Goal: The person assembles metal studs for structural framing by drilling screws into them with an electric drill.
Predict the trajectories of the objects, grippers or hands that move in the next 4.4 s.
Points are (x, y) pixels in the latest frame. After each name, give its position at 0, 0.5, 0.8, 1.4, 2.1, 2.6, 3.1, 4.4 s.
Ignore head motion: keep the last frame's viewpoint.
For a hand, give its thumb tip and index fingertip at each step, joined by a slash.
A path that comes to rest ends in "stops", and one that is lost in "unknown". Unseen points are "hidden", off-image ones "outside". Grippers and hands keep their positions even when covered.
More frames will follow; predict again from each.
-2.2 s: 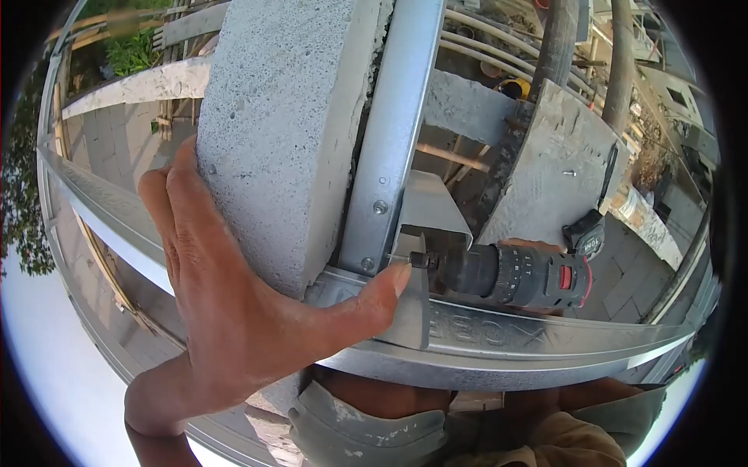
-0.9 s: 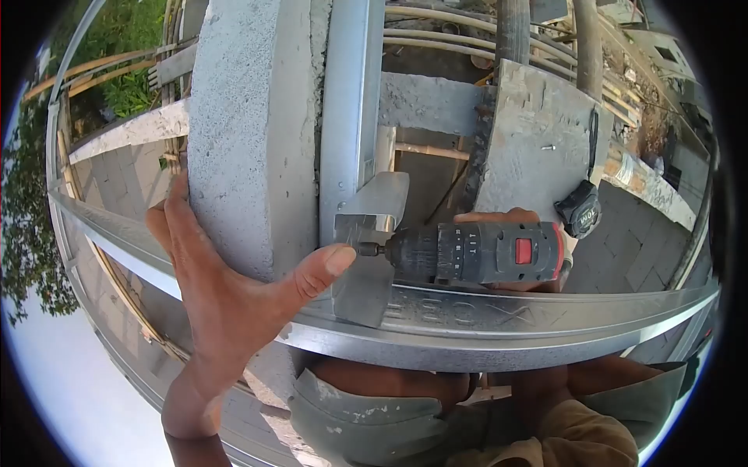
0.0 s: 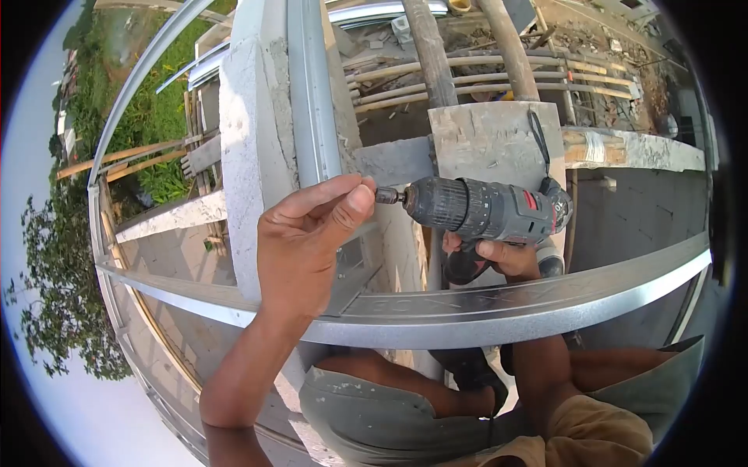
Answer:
gray and red cordless drill: (489, 211) (475, 220) (481, 209) (444, 252) (438, 251) (439, 251) (444, 253) (435, 237)
small silver screw: (257, 234) (363, 211) (370, 195) (362, 254) (357, 252) hidden hidden hidden
left hand: (357, 196)/(355, 176) (372, 219)/(368, 191) (394, 226)/(361, 156) (312, 269)/(237, 200) (311, 267)/(239, 202) stops
right hand: (480, 248)/(461, 207) (469, 256)/(445, 226) (482, 249)/(453, 218) (439, 279)/(437, 253) (436, 279)/(434, 255) (434, 277)/(433, 260) (439, 279)/(435, 258) (445, 255)/(443, 234)

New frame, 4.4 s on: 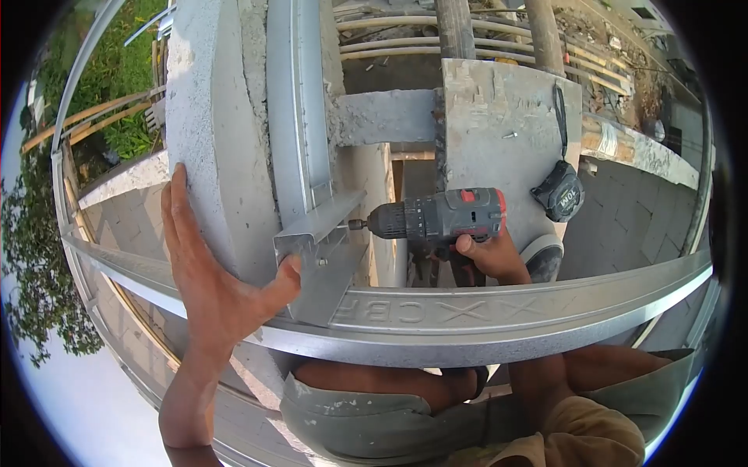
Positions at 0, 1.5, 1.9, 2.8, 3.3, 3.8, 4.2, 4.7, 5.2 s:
gray and red cordless drill: (442, 216) (442, 223) (441, 227) (428, 224) (478, 235) outside hidden hidden hidden
left hand: (290, 253)/(183, 166) (290, 252)/(183, 164) (293, 252)/(184, 164) (278, 253)/(174, 168) (284, 253)/(166, 179) outside/(336, 451) unknown
right hand: (458, 242)/(448, 211) (437, 256)/(431, 220) (435, 258)/(428, 213) (427, 258)/(416, 214) (494, 262)/(472, 260) outside unknown

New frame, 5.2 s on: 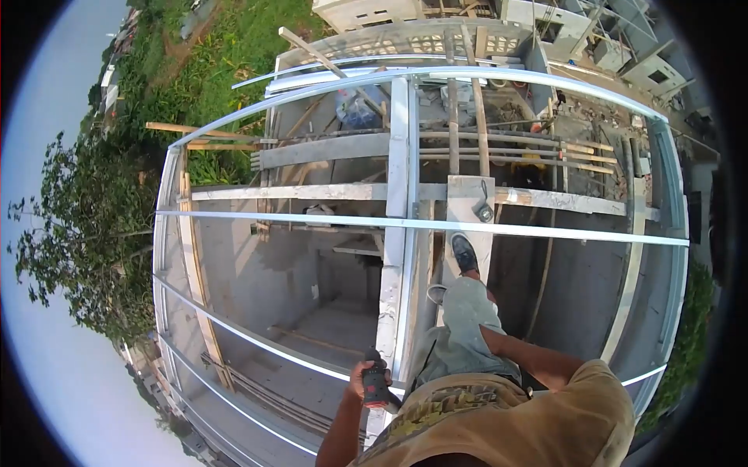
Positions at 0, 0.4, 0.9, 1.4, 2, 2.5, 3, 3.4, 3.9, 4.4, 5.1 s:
gray and red cordless drill: (375, 383) (381, 393) (365, 407) (366, 407) (374, 419) (367, 431) (378, 443) (378, 449) (355, 424) (404, 284) (449, 249)
small silver screw: hidden hidden hidden hidden hidden hidden hidden (389, 447) (315, 390) (362, 254) hidden
left hand: (368, 363)/(382, 365) (376, 374)/(390, 377) (357, 384)/(370, 386) (357, 391)/(372, 391) (365, 406)/(377, 402) (365, 425)/(376, 410) (385, 449)/(392, 428) (386, 456)/(393, 437) (345, 421)/(358, 408) (385, 275)/(396, 266) (374, 214)/(374, 221)
right hand: (459, 340)/(453, 331) (446, 336)/(447, 328) (472, 334)/(477, 324) (470, 367)/(463, 360) (460, 381)/(455, 369) (517, 362)/(520, 358) (387, 445)/(383, 437) (394, 450)/(395, 442) (390, 448)/(373, 396) (410, 297)/(401, 265) (448, 254)/(450, 242)

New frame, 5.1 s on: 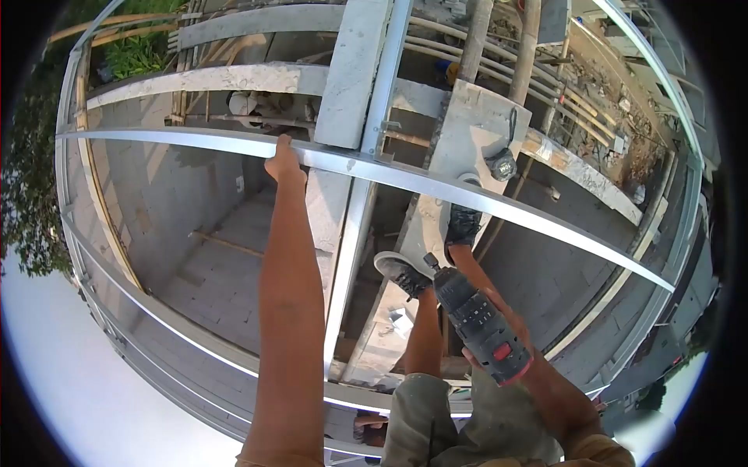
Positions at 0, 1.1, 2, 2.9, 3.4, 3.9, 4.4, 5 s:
gray and red cordless drill: (479, 325) (373, 235) (370, 223) (363, 223) stops
right hand: (476, 352)/(480, 291) (365, 251)/(384, 227) (363, 231)/(377, 218) (354, 234)/(372, 216) (364, 228)/(378, 211) (361, 229)/(375, 211) (355, 233)/(372, 212) (354, 233)/(372, 212)

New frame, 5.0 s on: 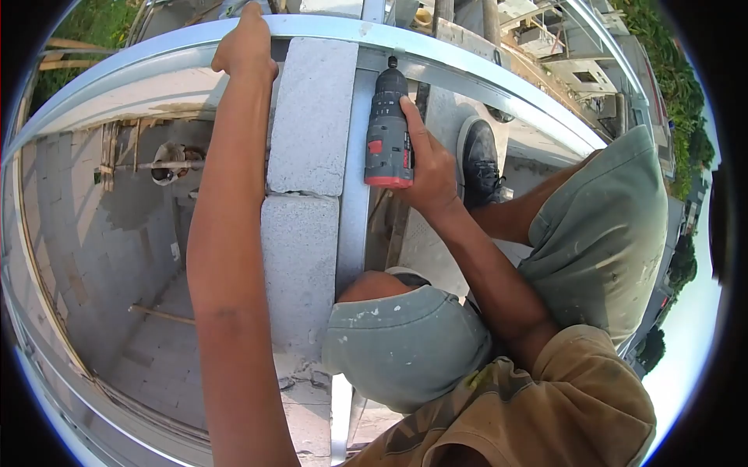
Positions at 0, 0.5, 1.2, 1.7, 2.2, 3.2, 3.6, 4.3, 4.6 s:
left hand: (262, 8)/(240, 44) (272, 2)/(236, 42) outside/(238, 41) (263, 8)/(230, 59) outside/(232, 53) (260, 7)/(261, 17) (260, 6)/(248, 40) (258, 4)/(252, 36) (260, 6)/(259, 27)

